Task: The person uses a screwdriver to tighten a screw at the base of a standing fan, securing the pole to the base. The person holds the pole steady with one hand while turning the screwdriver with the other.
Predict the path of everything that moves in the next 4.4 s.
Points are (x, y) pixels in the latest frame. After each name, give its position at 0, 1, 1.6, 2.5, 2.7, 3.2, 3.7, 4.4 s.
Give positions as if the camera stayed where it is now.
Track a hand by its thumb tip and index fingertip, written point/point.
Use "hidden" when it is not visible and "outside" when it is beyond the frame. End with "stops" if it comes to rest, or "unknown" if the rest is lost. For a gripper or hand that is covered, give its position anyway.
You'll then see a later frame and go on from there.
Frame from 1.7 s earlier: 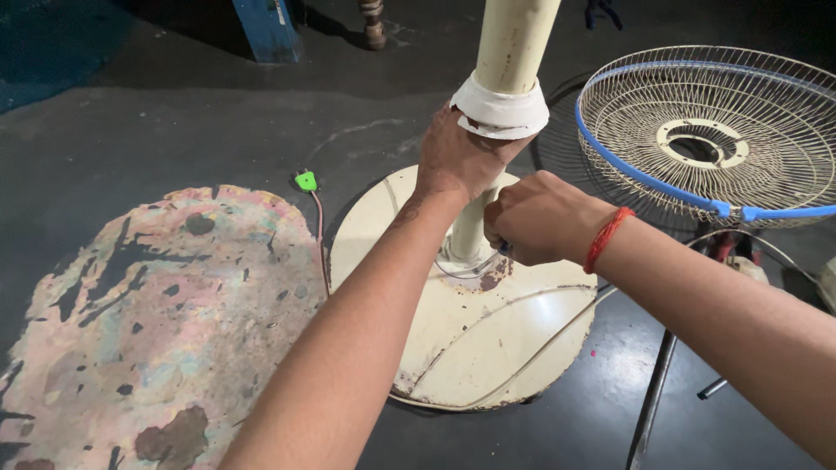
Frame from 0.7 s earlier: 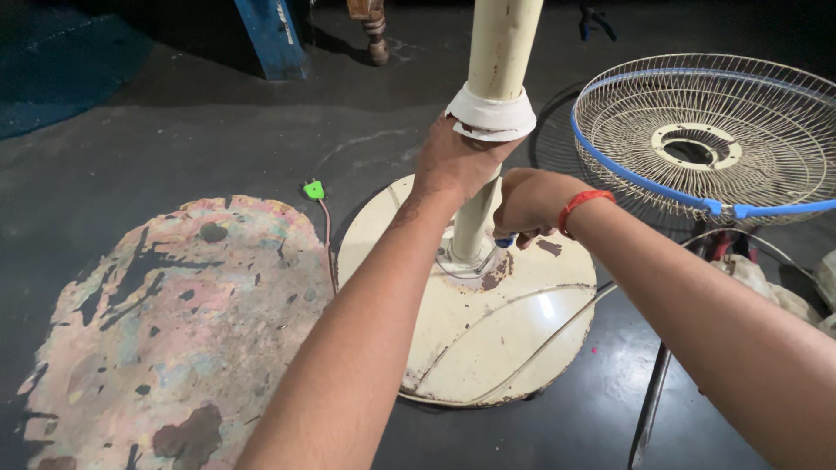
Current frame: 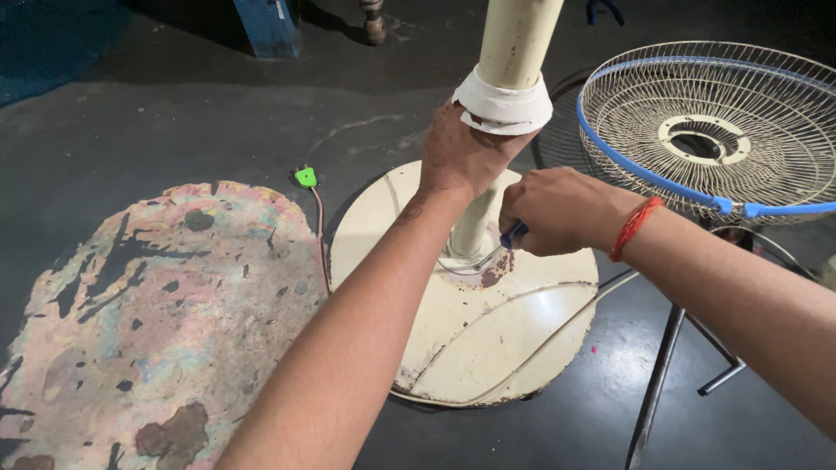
blue-handled screwdriver: (508, 238) (520, 241) (497, 242) (528, 234) (528, 232) (514, 232) (518, 235) (512, 239)
right hand: (525, 238)/(498, 231) (516, 231)/(534, 240) (514, 234)/(508, 226) (551, 144)/(541, 185) (581, 140)/(561, 189) (527, 153)/(533, 200) (513, 184)/(514, 214) (506, 228)/(516, 235)

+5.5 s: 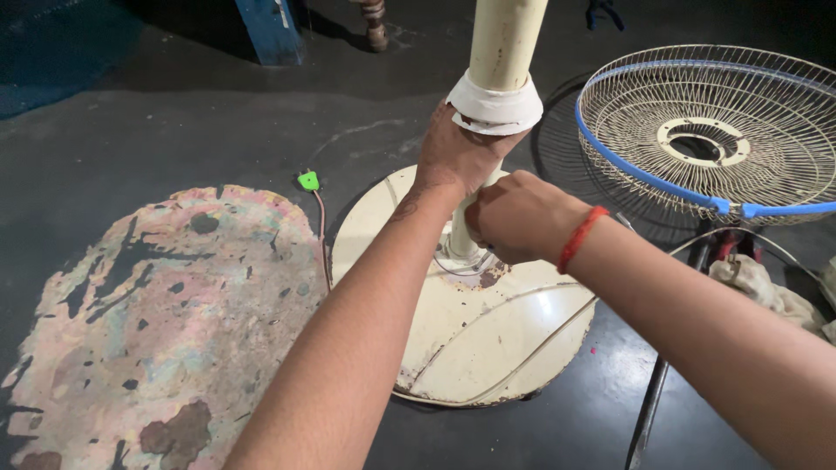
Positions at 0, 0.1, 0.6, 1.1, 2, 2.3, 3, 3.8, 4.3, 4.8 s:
blue-handled screwdriver: (491, 248) (490, 247) (510, 247) (496, 257) (503, 237) (509, 238) (545, 247) (544, 252) (492, 229) (491, 230)
left hand: (535, 130)/(499, 95) (534, 130)/(502, 96) (524, 147)/(516, 108) (520, 144)/(512, 116) (524, 142)/(515, 109) (526, 142)/(515, 102) (528, 125)/(505, 91) (528, 103)/(477, 92) (540, 133)/(511, 105) (542, 136)/(514, 104)
right hand: (504, 236)/(494, 235) (501, 237)/(488, 235) (527, 251)/(512, 242) (495, 242)/(508, 234) (504, 237)/(511, 230) (519, 238)/(501, 236) (560, 260)/(545, 247) (548, 265)/(545, 252) (491, 244)/(498, 233) (493, 247)/(496, 233)

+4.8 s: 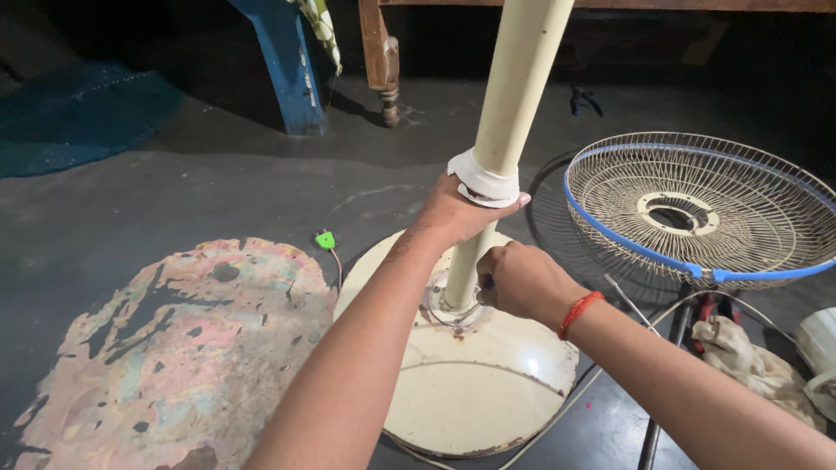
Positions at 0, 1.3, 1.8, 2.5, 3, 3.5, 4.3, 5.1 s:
blue-handled screwdriver: (485, 283) (476, 293) (470, 299) (465, 306) (486, 302) (481, 302) (489, 299) (465, 300)
right hand: (487, 299)/(489, 286) (468, 286)/(480, 272) (476, 293)/(478, 269) (457, 304)/(472, 291) (489, 277)/(502, 278) (481, 293)/(493, 286) (512, 232)/(494, 262) (471, 252)/(490, 293)

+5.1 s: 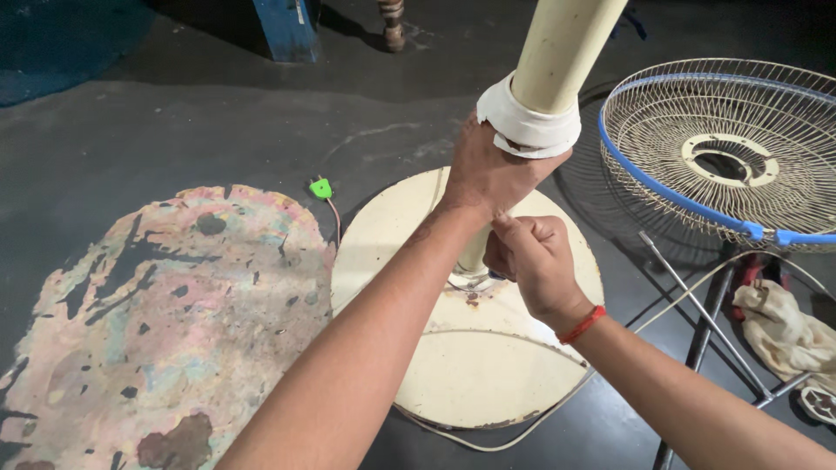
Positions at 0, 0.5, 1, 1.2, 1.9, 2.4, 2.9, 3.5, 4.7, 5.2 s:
left hand: (574, 148)/(555, 104) (570, 144)/(553, 103) (569, 149)/(548, 100) (569, 150)/(552, 101) (587, 161)/(574, 110) (591, 163)/(571, 101) (585, 169)/(555, 102) (584, 160)/(569, 114) (582, 167)/(571, 121) (592, 171)/(578, 126)
right hand: (504, 216)/(524, 264) (483, 223)/(500, 261) (506, 251)/(510, 251) (502, 261)/(506, 262) (496, 280)/(503, 259) (502, 278)/(512, 263) (511, 269)/(518, 266) (509, 265)/(535, 257) (508, 271)/(518, 277) (497, 277)/(497, 263)

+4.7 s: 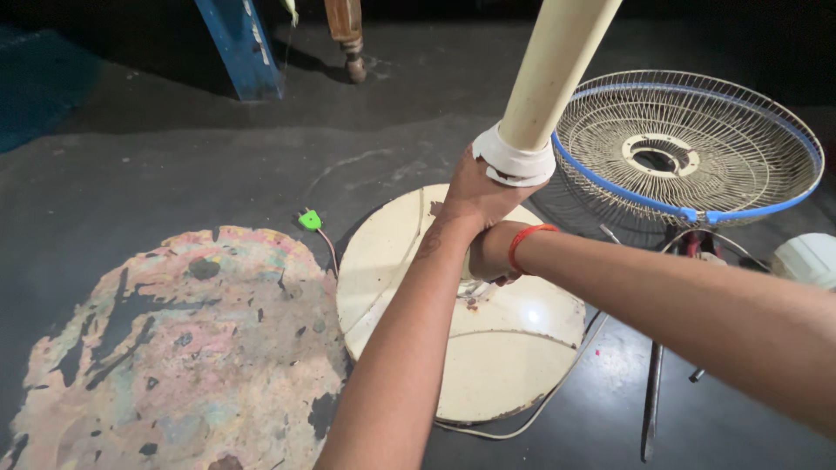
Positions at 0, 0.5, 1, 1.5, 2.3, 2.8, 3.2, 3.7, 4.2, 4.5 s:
blue-handled screwdriver: (481, 281) (485, 280) (478, 284) (471, 288) (485, 276) (522, 282) (529, 297) stops
cream fan stand with pole and round base: (478, 240) (468, 245) (466, 253) (474, 244) (482, 239) stops
left hand: (549, 179)/(533, 140) (558, 180)/(540, 144) (561, 192)/(543, 145) (554, 184)/(535, 136) (548, 175)/(530, 134) (539, 169)/(515, 131) stops
right hand: (493, 275)/(502, 280) (487, 282)/(484, 269) (461, 281)/(455, 276) (479, 274)/(454, 266) (508, 266)/(507, 262) (538, 301)/(547, 286) (535, 303)/(547, 297) (532, 311)/(549, 306) (531, 314)/(547, 308) (538, 314)/(554, 304)

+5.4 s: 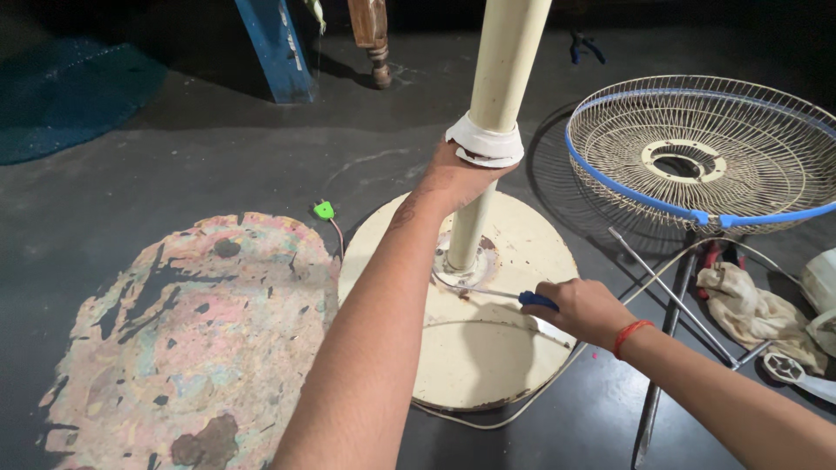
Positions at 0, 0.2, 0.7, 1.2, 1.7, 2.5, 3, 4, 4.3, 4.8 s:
blue-handled screwdriver: (520, 298) (525, 291) (520, 292) (502, 296) (490, 278) (496, 279) (470, 255) (474, 251) (475, 253) (470, 256)
cream fan stand with pole and round base: (468, 227) (468, 228) (471, 229) (469, 230) (469, 225) (470, 223) (469, 211) stops
left hand: (518, 162)/(497, 128) (519, 161)/(495, 130) (517, 162)/(499, 131) (514, 161)/(494, 131) (509, 160)/(489, 135) (502, 162)/(479, 138) (494, 152)/(486, 147) (495, 152)/(487, 152) (496, 153)/(489, 154) (497, 151)/(488, 144)
right hand: (526, 308)/(542, 302) (529, 302)/(546, 299) (524, 306)/(543, 296) (513, 311)/(527, 290) (505, 292)/(510, 277) (507, 295)/(515, 279) (474, 239)/(472, 233) (472, 221)/(466, 219) (470, 229)/(463, 223) (471, 234)/(458, 221)

